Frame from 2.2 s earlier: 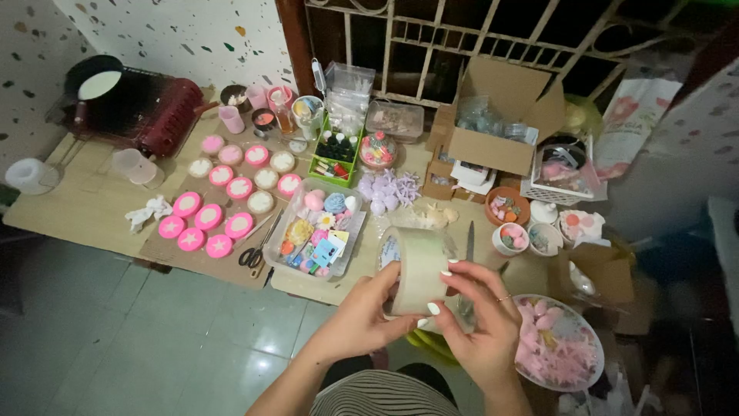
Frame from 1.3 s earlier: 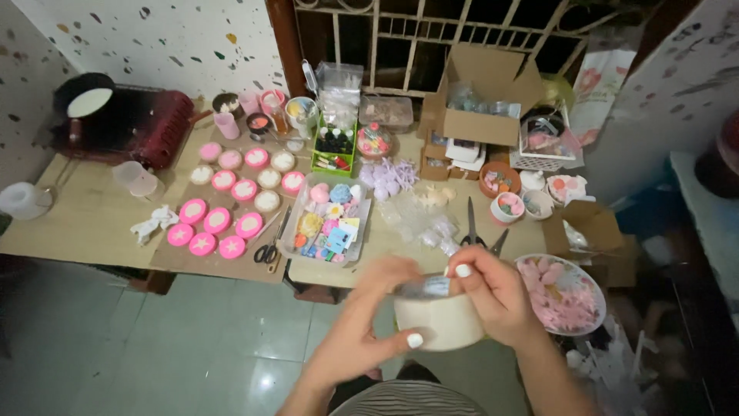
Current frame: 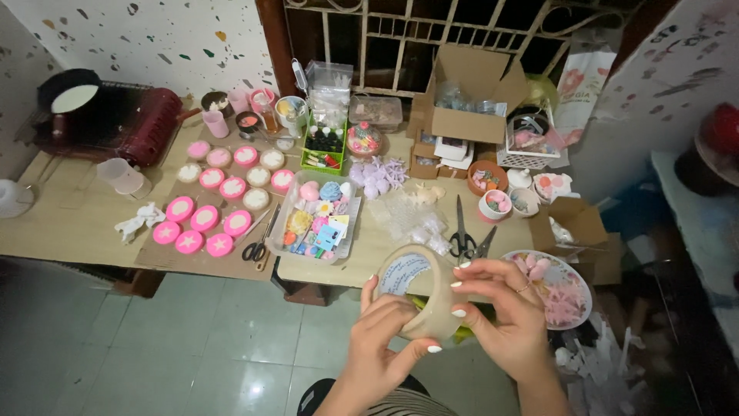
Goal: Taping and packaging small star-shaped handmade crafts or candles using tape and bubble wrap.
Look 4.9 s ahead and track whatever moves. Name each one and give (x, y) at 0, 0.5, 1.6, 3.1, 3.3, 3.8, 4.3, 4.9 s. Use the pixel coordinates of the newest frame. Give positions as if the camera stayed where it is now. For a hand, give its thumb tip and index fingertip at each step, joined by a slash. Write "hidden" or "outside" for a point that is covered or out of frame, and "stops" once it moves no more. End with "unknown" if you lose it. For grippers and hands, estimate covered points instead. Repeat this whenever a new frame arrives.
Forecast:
roll of clear tape: (418, 294) (398, 300) (393, 296) (373, 326) (374, 335) (361, 334) stops
left hand: (438, 345)/(419, 324) (419, 356)/(402, 335) (415, 342)/(402, 326) (397, 323)/(380, 326) (391, 324)/(369, 321) (368, 319)/(362, 317) (364, 312)/(362, 313) (360, 319)/(361, 317)
right hand: (452, 305)/(457, 288) (447, 307)/(451, 306) (442, 308)/(443, 297) (417, 314)/(413, 313) (410, 302)/(404, 300) (375, 288)/(372, 287) (367, 284)/(363, 280) (476, 267)/(484, 269)

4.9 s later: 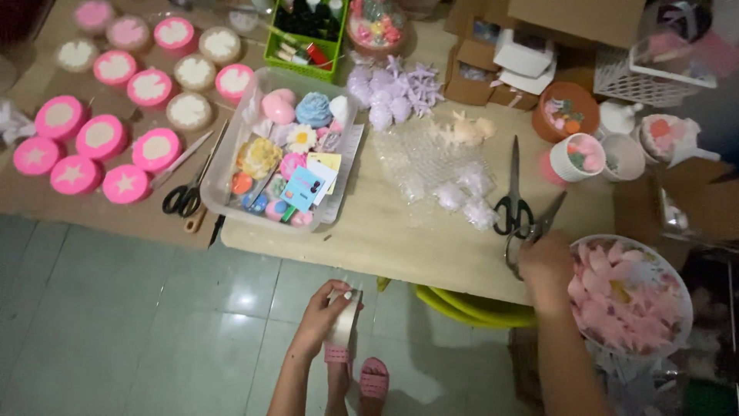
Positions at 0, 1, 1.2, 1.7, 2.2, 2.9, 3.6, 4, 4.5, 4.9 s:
roll of clear tape: (343, 318) (346, 319) (348, 319) (347, 322) (348, 343) (388, 331) (381, 323) (381, 327) stops
large metal scissors: (535, 235) (413, 313) (409, 310) (409, 312) (424, 325) (409, 293) (407, 243) (406, 250) (452, 304) (442, 320)
left hand: (347, 297)/(348, 293) (348, 292)/(351, 295) (349, 291)/(352, 294) (347, 293)/(351, 295) (351, 324)/(357, 317) (395, 342)/(360, 292) (382, 313)/(375, 291) (381, 316)/(374, 295) (380, 316)/(383, 301) (381, 316)/(382, 304)
right hand: (525, 241)/(537, 246) (413, 329)/(419, 319) (409, 328)/(414, 312) (413, 332)/(425, 323) (411, 337)/(427, 325) (402, 308)/(410, 302) (402, 260)/(415, 255) (400, 263)/(414, 259) (452, 328)/(459, 299) (447, 344)/(453, 327)

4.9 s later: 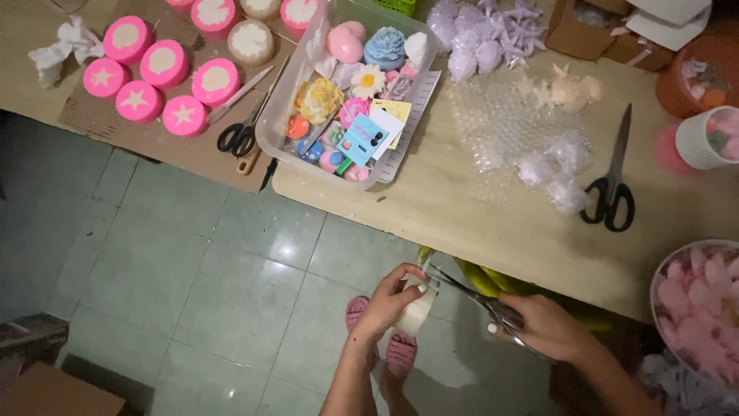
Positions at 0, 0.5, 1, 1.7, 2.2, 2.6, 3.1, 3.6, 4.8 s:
roll of clear tape: (416, 304) (413, 304) (438, 344) (455, 338) (446, 318) (449, 326) (444, 326) (445, 329) (439, 350)
large metal scissors: (491, 306) (487, 304) (510, 328) (542, 331) (514, 243) (501, 247) (544, 332) (519, 325) (531, 345)
left hand: (422, 291)/(424, 279) (420, 289)/(423, 277) (444, 333)/(445, 312) (465, 323)/(432, 280) (452, 314)/(440, 282) (457, 319)/(444, 288) (448, 304)/(450, 291) (449, 303)/(452, 299) (448, 325)/(453, 317)
right hand: (492, 333)/(500, 316) (490, 328)/(500, 317) (476, 341)/(494, 330) (502, 319)/(522, 324) (488, 258)/(499, 255) (487, 258)/(502, 257) (536, 347)/(553, 324) (519, 352)/(524, 334) (505, 366)/(515, 352)

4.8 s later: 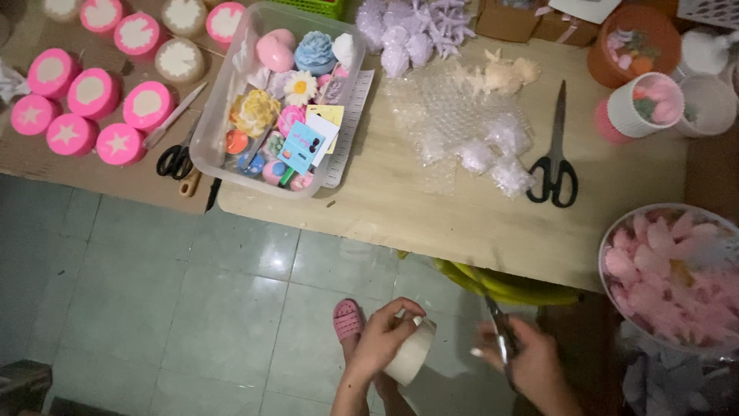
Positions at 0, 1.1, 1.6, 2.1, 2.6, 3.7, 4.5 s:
roll of clear tape: (409, 350) (445, 345) (460, 330) (452, 323) (450, 326) (475, 367) (481, 334)
large metal scissors: (502, 332) (501, 305) (490, 240) (515, 291) (522, 314) (519, 340) (542, 340)
left hand: (416, 324)/(421, 315) (450, 335)/(426, 299) (468, 318)/(458, 293) (460, 310)/(453, 289) (458, 312)/(456, 301) (480, 370)/(485, 342) (496, 354)/(461, 292)
right hand: (480, 357)/(488, 341) (500, 306)/(493, 283) (484, 248)/(494, 247) (503, 317)/(526, 293) (520, 339)/(531, 318) (497, 343)/(508, 325) (520, 328)/(540, 323)

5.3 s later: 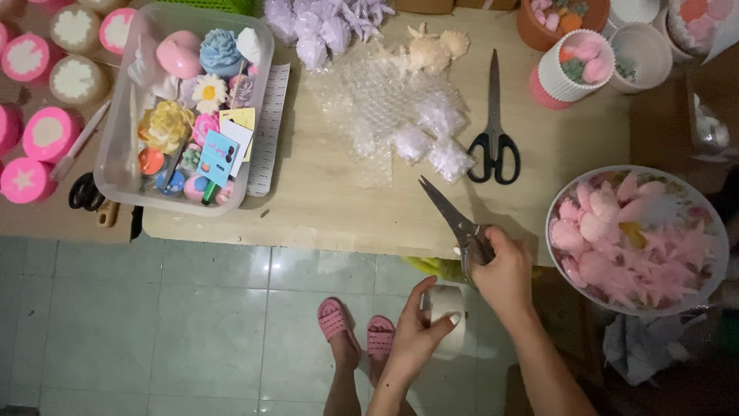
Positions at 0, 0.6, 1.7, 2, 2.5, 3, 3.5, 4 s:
roll of clear tape: (446, 319) (442, 320) (440, 315) (428, 325) (477, 357) (483, 323) (485, 327) (477, 324)
large metal scissors: (466, 233) (535, 329) (510, 306) (531, 333) (515, 332) (537, 305) (499, 239) (512, 243)
left hand: (453, 319)/(435, 278) (442, 309)/(443, 290) (442, 306)/(446, 287) (432, 312)/(435, 294) (480, 354)/(482, 328) (494, 344)/(471, 285) (494, 319)/(480, 288) (486, 311)/(474, 288)
right hand: (467, 247)/(477, 236) (526, 357)/(546, 324) (510, 337)/(525, 304) (534, 371)/(547, 334) (491, 341)/(503, 322) (523, 321)/(540, 302) (510, 255)/(521, 245) (512, 263)/(530, 250)

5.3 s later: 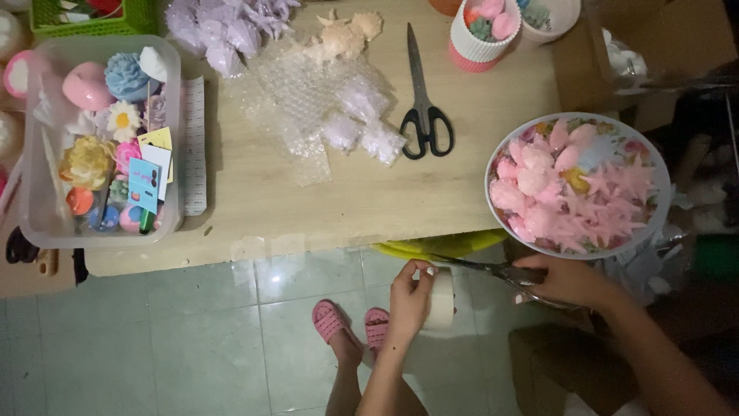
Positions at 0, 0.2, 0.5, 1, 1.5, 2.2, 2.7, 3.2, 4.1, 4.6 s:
roll of clear tape: (438, 298) (436, 298) (419, 305) (376, 380) (215, 387) (160, 359) (170, 343) (203, 321) (216, 311) (212, 310)
large metal scissors: (508, 274) (507, 274) (515, 293) (423, 339) (225, 291) (186, 290) (208, 288) (228, 236) (207, 243) (311, 305)
left hand: (429, 270)/(433, 273) (428, 268)/(431, 273) (418, 278)/(418, 275) (373, 372)/(371, 357) (218, 375)/(211, 356) (147, 347)/(153, 326) (150, 346)/(145, 311) (206, 310)/(196, 279) (215, 295)/(213, 277) (214, 291)/(217, 285)
right hand: (512, 301)/(513, 275) (514, 301)/(513, 278) (523, 320)/(523, 290) (384, 345)/(397, 343) (225, 304)/(225, 261) (178, 317)/(183, 295) (202, 301)/(214, 291) (221, 256)/(228, 246) (231, 244)/(221, 227) (295, 321)/(307, 302)

